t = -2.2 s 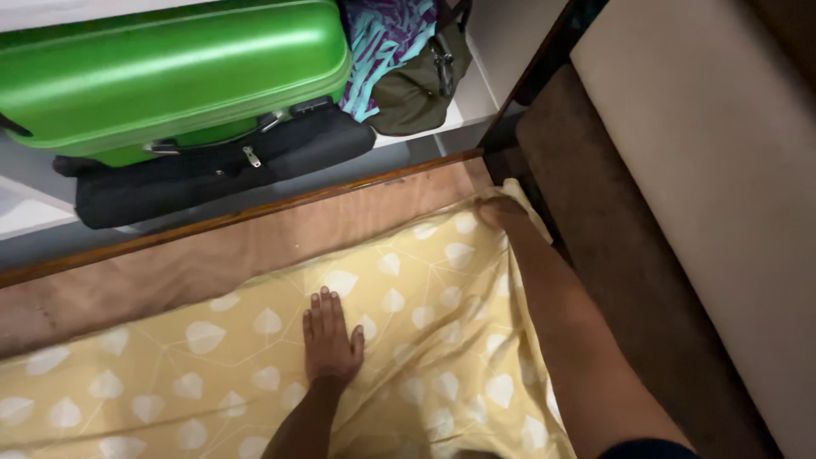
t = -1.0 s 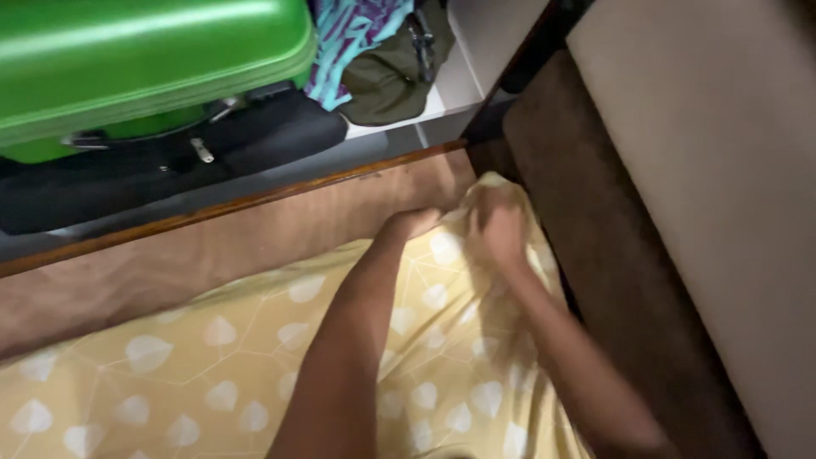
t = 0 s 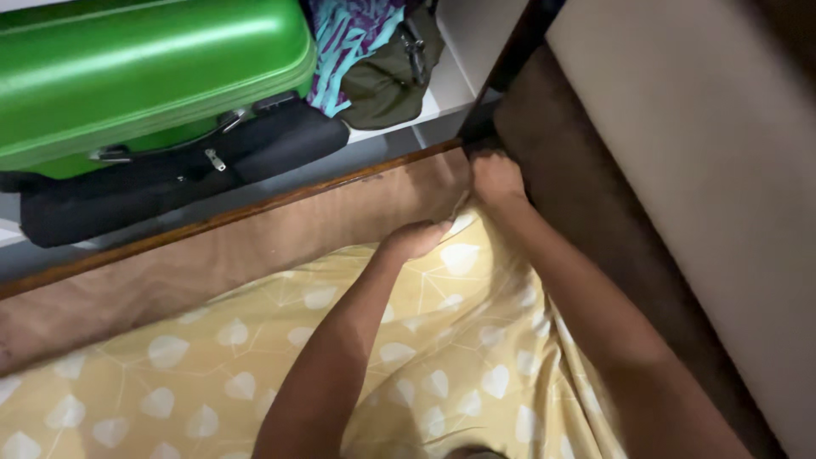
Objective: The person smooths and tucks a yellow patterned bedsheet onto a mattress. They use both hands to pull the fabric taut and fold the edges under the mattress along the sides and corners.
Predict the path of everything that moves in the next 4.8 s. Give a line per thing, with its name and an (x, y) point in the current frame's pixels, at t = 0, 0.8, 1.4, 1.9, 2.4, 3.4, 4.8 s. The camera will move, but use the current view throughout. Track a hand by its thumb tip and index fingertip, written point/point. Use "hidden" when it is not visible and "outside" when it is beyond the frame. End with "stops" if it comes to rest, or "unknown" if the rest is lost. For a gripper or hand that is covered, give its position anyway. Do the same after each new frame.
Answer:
yellow leaf-patterned bedsheet: (376, 351) (321, 369) (294, 387) (268, 356) (288, 399) outside (353, 413)
left hand: (449, 220)/(442, 228) (323, 245)/(322, 260) (258, 269)/(238, 245) (329, 400)/(279, 373) (216, 414)/(142, 421) outside outside
right hand: (471, 177)/(478, 173) (436, 174)/(441, 172) (461, 216)/(476, 184) (456, 299)/(458, 258) (395, 298)/(397, 254) (431, 298)/(453, 256) (537, 359)/(562, 326)

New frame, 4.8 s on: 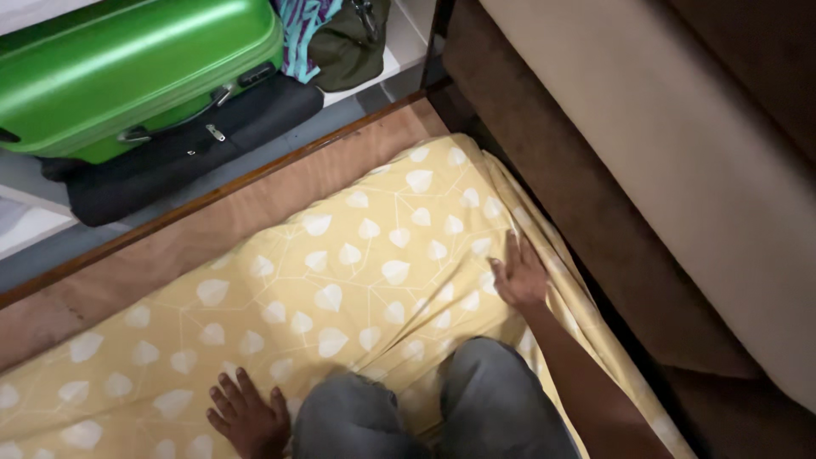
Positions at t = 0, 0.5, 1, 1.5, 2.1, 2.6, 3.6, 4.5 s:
yellow leaf-patterned bedsheet: (331, 319) (271, 361) (191, 430) outside (207, 443) (268, 388) (334, 364) (340, 343)
left hand: (276, 391)/(236, 371) (274, 366)/(234, 351) outside outside outside outside (439, 352)/(439, 325) (450, 371)/(457, 367)
right hand: (489, 259)/(507, 228) (499, 249)/(527, 218) (358, 269)/(367, 230) (364, 277)/(375, 238) (375, 264)/(382, 226) (386, 274)/(387, 263) (491, 281)/(483, 273) (528, 250)/(526, 238)

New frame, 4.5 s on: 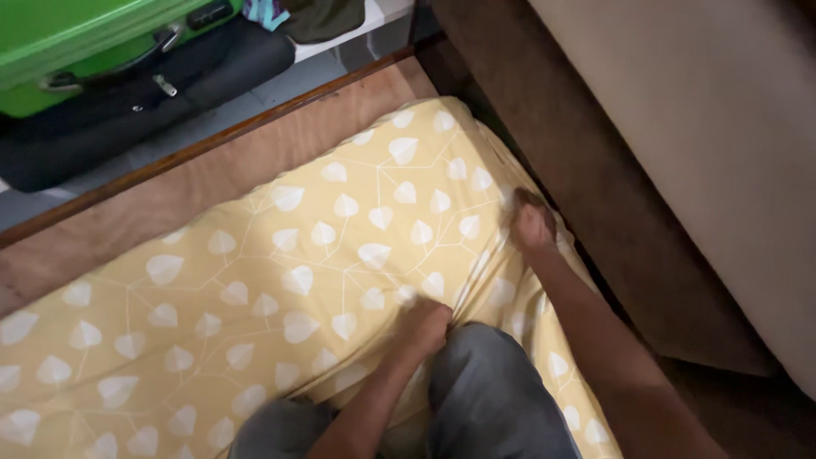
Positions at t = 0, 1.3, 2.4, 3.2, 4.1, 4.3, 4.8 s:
yellow leaf-patterned bedsheet: (325, 300) (324, 251) (341, 219) (402, 211) (425, 196) (384, 211) (341, 201)
left hand: (437, 329)/(444, 325) (483, 161)/(490, 139) (478, 88)/(451, 75) (483, 79)/(467, 65) (450, 49)/(447, 59) (426, 20)/(423, 25) (500, 196)/(495, 159)
right hand: (518, 214)/(516, 203) (486, 177)/(487, 179) (479, 134)/(483, 141) (488, 70)/(493, 77) (489, 141)/(501, 137) (503, 166)/(500, 168) (505, 148)/(505, 127)

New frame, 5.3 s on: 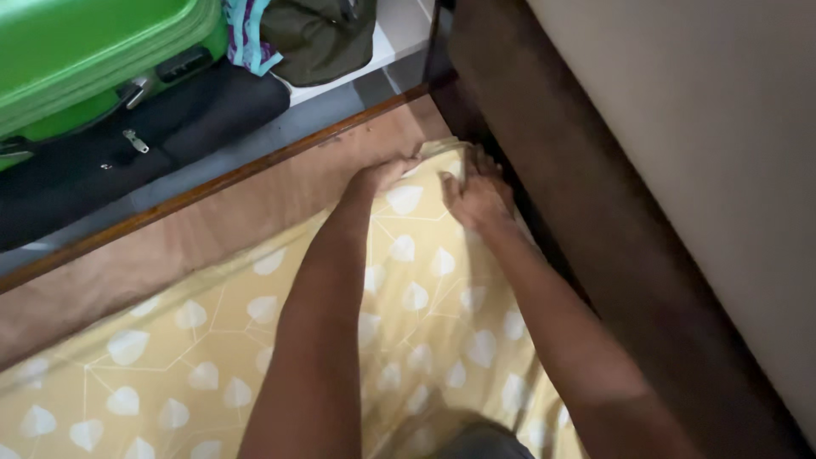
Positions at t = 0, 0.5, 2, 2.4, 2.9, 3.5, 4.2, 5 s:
yellow leaf-patterned bedsheet: (376, 331) (355, 330) (370, 334) (300, 355) (278, 389) (237, 453) outside outside
left hand: (418, 156)/(421, 165) (424, 160)/(428, 172) (426, 165)/(421, 172) (406, 232)/(365, 203) (396, 311)/(348, 272) outside/(409, 432) outside/(414, 433) outside/(433, 399)
right hand: (445, 174)/(467, 140) (422, 140)/(435, 125) (432, 160)/(437, 158) (428, 154)/(434, 139) (442, 248)/(454, 202) (530, 408)/(561, 365) (559, 451)/(595, 411) (497, 457)/(519, 413)

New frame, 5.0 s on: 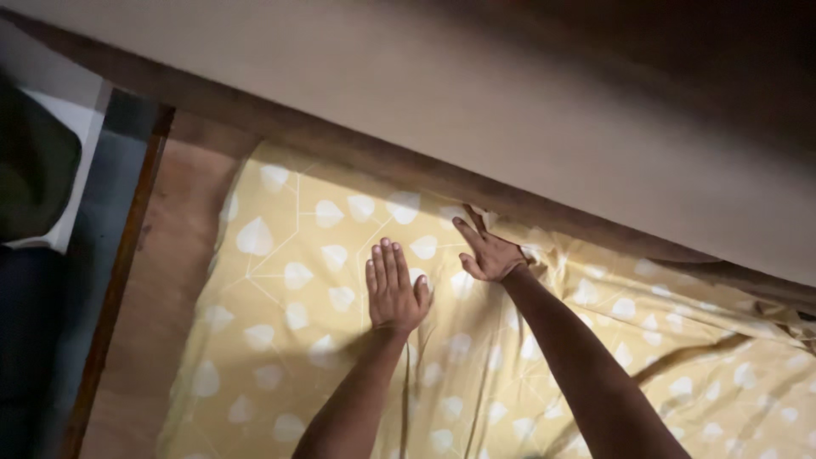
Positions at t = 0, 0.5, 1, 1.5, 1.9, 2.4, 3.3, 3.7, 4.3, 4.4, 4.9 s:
yellow leaf-patterned bedsheet: (453, 338) (433, 318) (432, 307) (429, 306) (431, 299) (425, 294) (394, 303) (395, 308) (387, 302) (389, 302) (411, 307)
left hand: (422, 277)/(393, 244) (413, 251)/(394, 209) (413, 243)/(398, 200) (405, 213)/(384, 175) (395, 216)/(375, 175) (386, 209)/(373, 180) (380, 147)/(370, 119) (376, 149)/(361, 142) (366, 155)/(368, 137) (365, 157)/(369, 139) (379, 152)/(371, 131)
right hand: (462, 254)/(459, 216) (466, 231)/(480, 184) (497, 210)/(496, 187) (424, 190)/(439, 159) (423, 174)/(446, 151) (456, 176)/(470, 179) (378, 178)/(396, 153) (381, 164)/(398, 157) (374, 149)/(389, 129) (375, 152)/(388, 126) (436, 187)/(451, 170)

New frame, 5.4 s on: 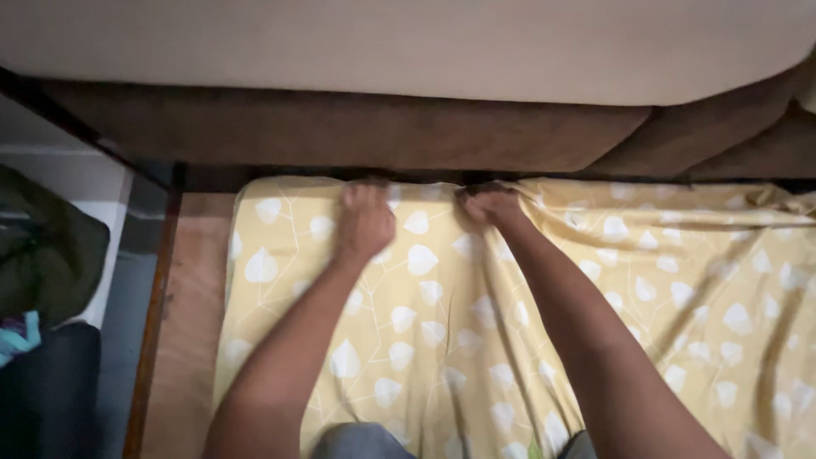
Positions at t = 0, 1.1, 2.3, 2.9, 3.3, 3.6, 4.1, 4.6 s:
yellow leaf-patterned bedsheet: (491, 325) (470, 348) (509, 346) (518, 329) (516, 331) (570, 321) (536, 322) (520, 309)
left hand: (389, 212)/(379, 197) (423, 250)/(407, 215) (436, 299)/(411, 257) (530, 404)/(523, 358) (542, 423)/(538, 371) (531, 424)/(530, 371) (535, 421)/(529, 368) (376, 186)/(355, 170)
right hand: (459, 191)/(466, 176) (417, 195)/(430, 161) (504, 278)/(522, 244) (545, 273)/(568, 239) (544, 272)/(568, 237) (475, 286)/(487, 242) (568, 238)/(595, 205) (583, 243)/(610, 211)

